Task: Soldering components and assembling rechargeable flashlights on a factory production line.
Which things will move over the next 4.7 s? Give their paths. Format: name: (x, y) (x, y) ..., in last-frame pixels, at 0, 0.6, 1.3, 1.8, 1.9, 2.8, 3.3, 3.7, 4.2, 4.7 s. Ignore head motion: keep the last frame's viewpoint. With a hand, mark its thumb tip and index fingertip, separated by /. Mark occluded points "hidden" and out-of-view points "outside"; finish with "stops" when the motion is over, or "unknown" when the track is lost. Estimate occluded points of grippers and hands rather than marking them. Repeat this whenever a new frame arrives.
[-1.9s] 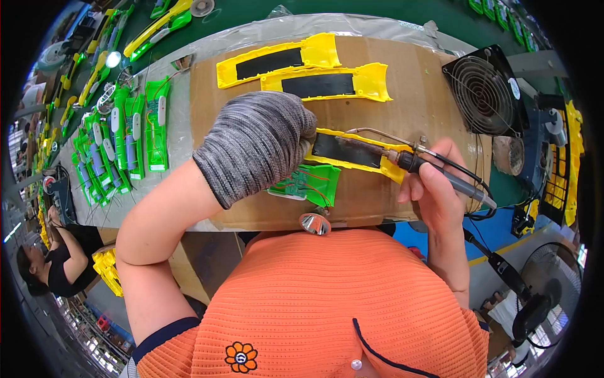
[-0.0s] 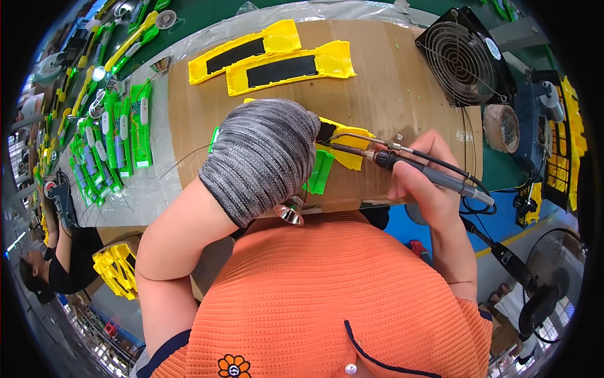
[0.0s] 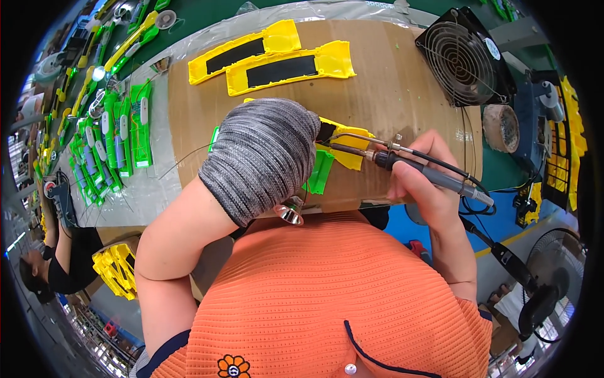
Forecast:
soldering iron: (392, 162) (397, 167) (399, 133) (418, 139) (418, 138) (433, 159) (380, 195) (365, 197) (357, 200) (391, 190)
yellow flashlight shell with black panel: (326, 131) (328, 132) (313, 119) (293, 120) stops
green flashlight body with battery and reflector: (315, 170) (315, 170) (315, 170) (315, 170) (267, 154) (269, 156) (284, 159) stops
left hand: (310, 141)/(305, 137) (323, 134)/(310, 124) (310, 133)/(301, 126) (299, 173)/(305, 149) (298, 221)/(314, 200) (211, 167)/(195, 162) (259, 171)/(265, 163) stops
right hand: (397, 166)/(409, 160) (403, 174)/(418, 165) (417, 133)/(416, 142) (434, 140)/(432, 144) (433, 140)/(431, 145) (450, 162)/(443, 159) (389, 199)/(397, 189) (371, 201)/(383, 190) (360, 208)/(375, 199) (395, 196)/(408, 190)

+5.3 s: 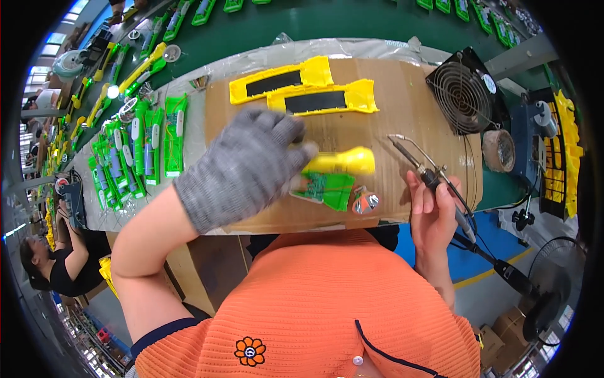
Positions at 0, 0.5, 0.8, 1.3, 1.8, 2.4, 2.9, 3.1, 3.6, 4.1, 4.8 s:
soldering iron: (433, 181) (435, 182) (436, 186) (436, 185) (434, 200) (389, 195) (378, 191) (376, 191) (382, 192) (428, 183) (442, 156)
yellow flashlight shell with black panel: (321, 161) (245, 11) (211, 28) stops
green flashlight body with battery and reflector: (311, 186) (244, 23) (207, 43) stops
green flashlight body with battery and reflector: hidden (160, 19) (164, 15) (152, 8) (302, 166) (309, 170) (311, 170) (311, 170) (313, 170) (313, 172) (304, 176)
left hand: (292, 173)/(314, 143) (228, 47)/(237, 15) (178, 8)/(169, 5) (155, 11)/(148, 9) (274, 162)/(301, 141) (298, 180)/(301, 169) (296, 180)/(301, 169) (295, 180)/(302, 168) (295, 179)/(302, 168) (294, 179)/(303, 167) (352, 173)/(370, 165)
right hand: (442, 184)/(442, 188) (444, 182)/(443, 189) (446, 185)/(442, 192) (446, 185)/(443, 190) (444, 203)/(442, 196) (396, 196)/(405, 190) (385, 194)/(394, 189) (383, 194)/(393, 189) (388, 194)/(398, 188) (436, 185)/(439, 181) (451, 158)/(452, 157)

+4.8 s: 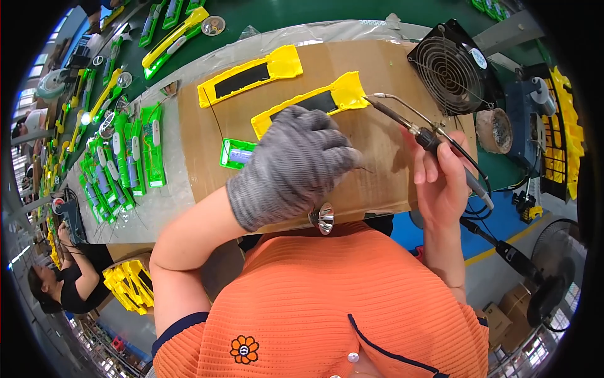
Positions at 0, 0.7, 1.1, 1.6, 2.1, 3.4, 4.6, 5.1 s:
soldering iron: (431, 143) (426, 166) (410, 188) (375, 175) (372, 172) (401, 177) (401, 164) (399, 162)
yellow flashlight shell with black panel: (310, 106) (338, 150) (343, 160) (341, 161) (341, 160) (339, 157) (341, 146) (342, 145)
left hand: (333, 166)/(352, 157) (291, 133)/(293, 127) (292, 141)/(298, 138) (298, 142)/(300, 138) (291, 143)/(298, 140) (300, 172)/(305, 159) (322, 153)/(316, 148) (323, 151)/(316, 148)
right hand: (442, 144)/(442, 144) (432, 163)/(436, 162) (415, 191)/(425, 182) (382, 178)/(391, 173) (378, 176)/(387, 172) (408, 180)/(411, 177) (407, 168)/(418, 164) (405, 166)/(417, 162)

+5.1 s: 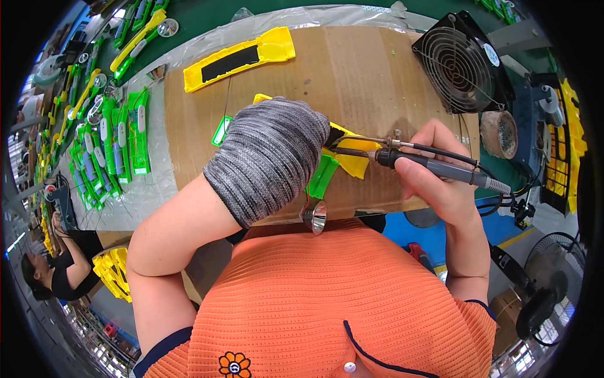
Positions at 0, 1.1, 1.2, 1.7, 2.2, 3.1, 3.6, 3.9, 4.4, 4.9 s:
soldering iron: (394, 159) (397, 128) (394, 127) (387, 135) (364, 127) (404, 138) (460, 176) (397, 138) (394, 144) (388, 144)
yellow flashlight shell with black panel: (332, 137) (300, 123) (295, 122) (296, 120) (295, 120) (296, 119) (298, 120) (295, 122) (290, 117) (293, 116)
left hand: (311, 143)/(304, 138) (292, 133)/(286, 130) (286, 132)/(280, 129) (291, 127)/(282, 125) (288, 129)/(281, 127) (298, 123)/(288, 120) (292, 126)/(283, 123) (289, 127)/(281, 123) (280, 126)/(274, 125) (285, 125)/(277, 124)
right hand: (400, 164)/(414, 160) (415, 132)/(414, 140) (412, 129)/(413, 137) (399, 136)/(409, 130) (368, 127)/(382, 123) (418, 140)/(423, 144) (471, 176)/(471, 184) (417, 142)/(413, 154) (410, 149)/(410, 151) (396, 149)/(408, 146)

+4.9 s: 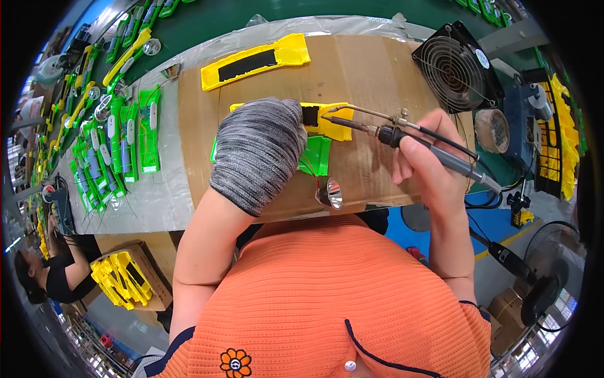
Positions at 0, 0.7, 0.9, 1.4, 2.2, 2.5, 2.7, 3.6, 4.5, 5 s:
soldering iron: (396, 138) (369, 123) (364, 121) (424, 130) (486, 187) (409, 133) (390, 122) (397, 127) (400, 183) (370, 186)
yellow flashlight shell with black panel: (306, 116) (306, 117) (307, 117) (307, 118) (300, 115) (300, 116) (300, 117) (279, 115) stops
green flashlight body with battery and reflector: (309, 155) (309, 155) (309, 155) (309, 155) (309, 155) (309, 155) (309, 155) (259, 152) (267, 158) (280, 158)
right hand: (404, 142)/(414, 139) (369, 126)/(381, 122) (365, 124)/(379, 120) (430, 133)/(443, 130) (494, 192)/(489, 193) (427, 143)/(421, 143) (410, 131)/(403, 131) (415, 131)/(411, 135) (410, 189)/(412, 174) (378, 188)/(384, 180)

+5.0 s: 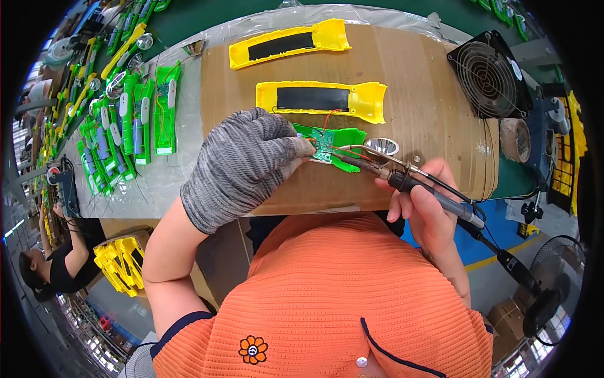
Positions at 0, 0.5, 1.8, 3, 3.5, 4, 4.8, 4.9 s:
soldering iron: (407, 182) (399, 184) (444, 154) (449, 158) (452, 156) (452, 158) (420, 182) (413, 174)
green flashlight body with battery and reflector: (316, 146) (319, 144) (314, 147) outside stops
green flashlight body with battery and reflector: hidden hidden hidden outside outside outside (307, 143) (308, 142)
left hand: (299, 160)/(307, 151) (299, 153)/(297, 149) (296, 155)/(296, 146) (266, 23)/outside outside outside (301, 151)/(307, 136) (303, 151)/(309, 133)
right hand: (415, 186)/(420, 178) (407, 188)/(416, 179) (452, 158)/(450, 159) (456, 163)/(457, 164) (462, 161)/(462, 165) (461, 161)/(461, 166) (428, 188)/(436, 175) (421, 178)/(430, 167)

